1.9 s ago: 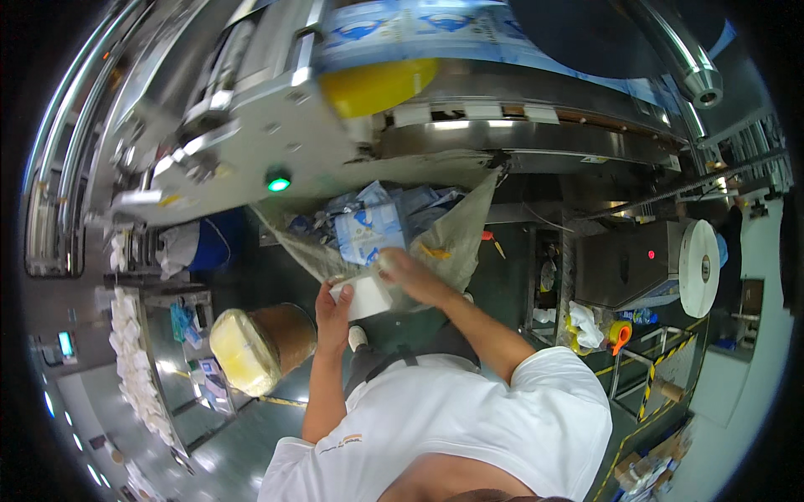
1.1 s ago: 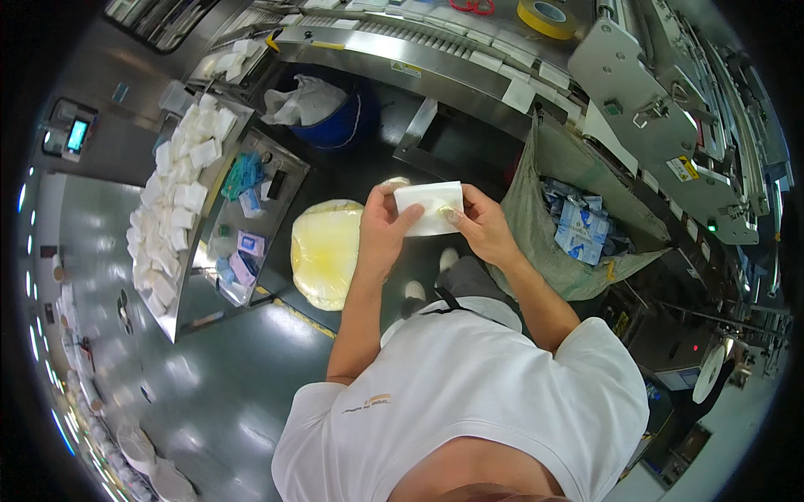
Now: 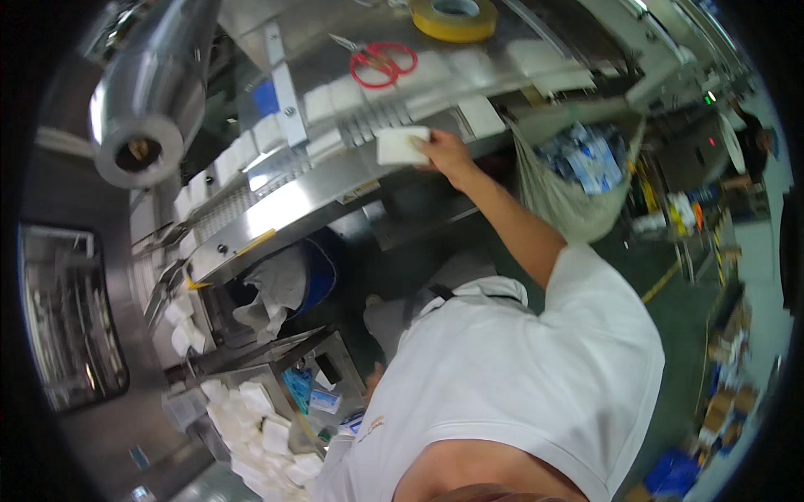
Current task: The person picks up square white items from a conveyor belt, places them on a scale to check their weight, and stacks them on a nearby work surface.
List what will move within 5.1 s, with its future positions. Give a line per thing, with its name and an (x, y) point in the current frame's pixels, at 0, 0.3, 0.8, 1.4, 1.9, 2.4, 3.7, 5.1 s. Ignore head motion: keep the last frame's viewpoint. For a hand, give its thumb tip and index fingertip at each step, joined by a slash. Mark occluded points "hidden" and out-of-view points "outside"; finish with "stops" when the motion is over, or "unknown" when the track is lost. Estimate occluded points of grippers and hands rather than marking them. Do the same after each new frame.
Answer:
white stack of folded wipes: (402, 146) (402, 138) (419, 146) (382, 294) (358, 291) (368, 288) (370, 287) (347, 309)
white stack of folded wipes: (480, 117) (480, 117) (480, 117) (480, 117) (480, 117) (480, 117) (480, 117) (358, 140)
left hand: (366, 351)/(370, 360) (371, 361)/(377, 366) (355, 335)/(368, 334) (390, 313)/(365, 288) (349, 293)/(338, 280) (367, 286)/(357, 256) (366, 295)/(355, 264) (339, 315)/(333, 289)
right hand: (415, 143)/(412, 141) (411, 134)/(411, 133) (434, 140)/(429, 138) (388, 279)/(380, 271) (372, 291)/(364, 272) (381, 308)/(378, 285) (492, 184)/(506, 152) (358, 142)/(352, 132)

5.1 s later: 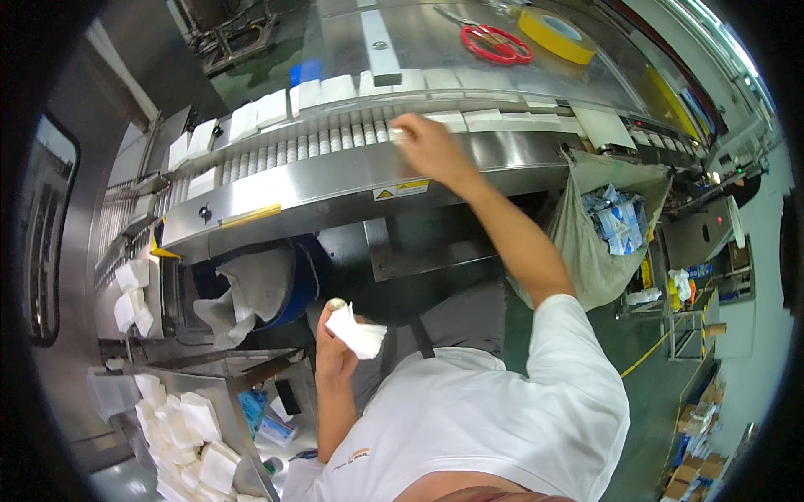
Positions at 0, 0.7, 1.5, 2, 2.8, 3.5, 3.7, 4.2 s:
white stack of folded wipes: (356, 333) (322, 353) (329, 349) (373, 332) (376, 344) (369, 337) (364, 338) (418, 278)
white stack of folded wipes: (398, 134) (315, 146) (432, 121) (432, 121) hidden hidden hidden hidden
white stack of folded wipes: hidden hidden hidden hidden (536, 137) (448, 108) (439, 124) (439, 124)
left hand: (346, 338)/(338, 305) (320, 361)/(308, 328) (325, 350)/(312, 323) (369, 335)/(355, 307) (367, 348)/(359, 319) (367, 341)/(355, 308) (359, 341)/(346, 305) (409, 288)/(404, 251)
right hand: (402, 133)/(396, 121) (321, 129)/(337, 126) (478, 108)/(477, 99) (552, 107)/(550, 103) (545, 144)/(541, 119) (454, 107)/(451, 105) (458, 111)/(461, 113) (476, 297)/(460, 252)

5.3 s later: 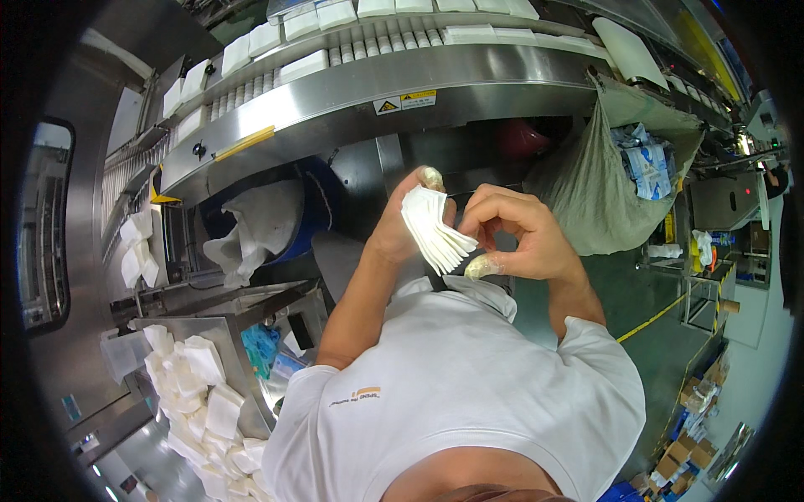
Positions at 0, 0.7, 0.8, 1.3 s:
white stack of folded wipes: (436, 231) (443, 232) (442, 232) (449, 209)
left hand: (427, 193)/(434, 187) (436, 192)/(440, 185) (435, 193)/(439, 187) (441, 213)/(429, 177)
right hand: (476, 265)/(468, 233) (473, 274)/(471, 232) (474, 277)/(471, 232) (471, 254)/(476, 195)

